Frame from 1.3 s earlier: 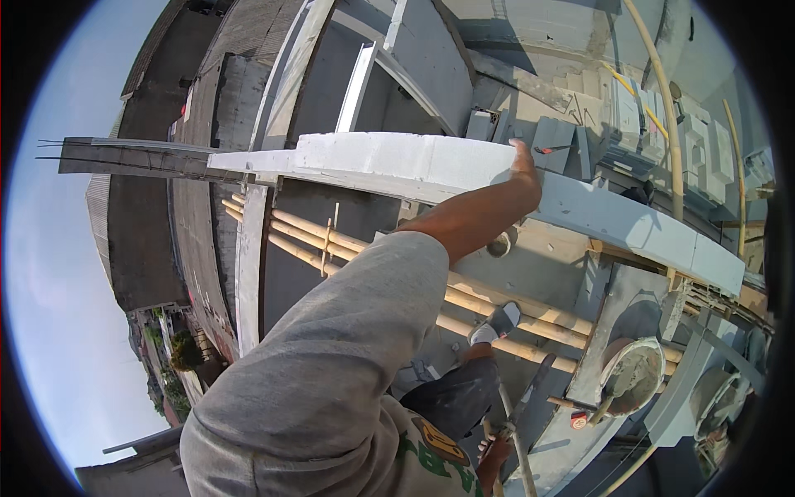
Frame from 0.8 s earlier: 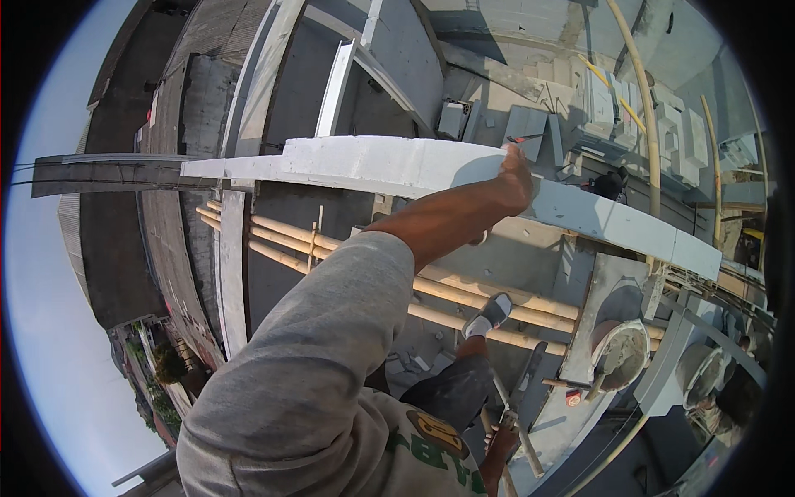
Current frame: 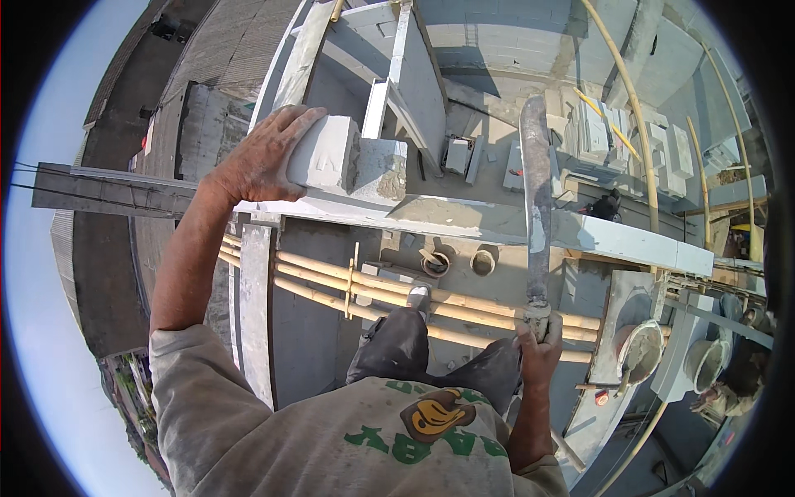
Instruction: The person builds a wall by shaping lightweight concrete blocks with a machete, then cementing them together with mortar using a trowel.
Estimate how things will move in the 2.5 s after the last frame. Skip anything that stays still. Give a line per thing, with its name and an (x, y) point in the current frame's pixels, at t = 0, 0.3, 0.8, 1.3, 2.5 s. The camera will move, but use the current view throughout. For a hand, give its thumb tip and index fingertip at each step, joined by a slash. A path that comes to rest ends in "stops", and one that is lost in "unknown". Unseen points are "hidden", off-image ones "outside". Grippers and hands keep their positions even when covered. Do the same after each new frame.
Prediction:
long steel machete: (538, 211) (423, 160) (289, 148) (215, 182) (204, 164)
left hand: (296, 192)/(323, 108) (257, 195)/(255, 120) (247, 224)/(225, 161) (243, 253)/(214, 203) (244, 262)/(212, 216)
right hand: (521, 326)/(533, 319) (399, 301)/(415, 287) (314, 261)/(330, 259) (244, 248)/(262, 240) (230, 267)/(247, 253)

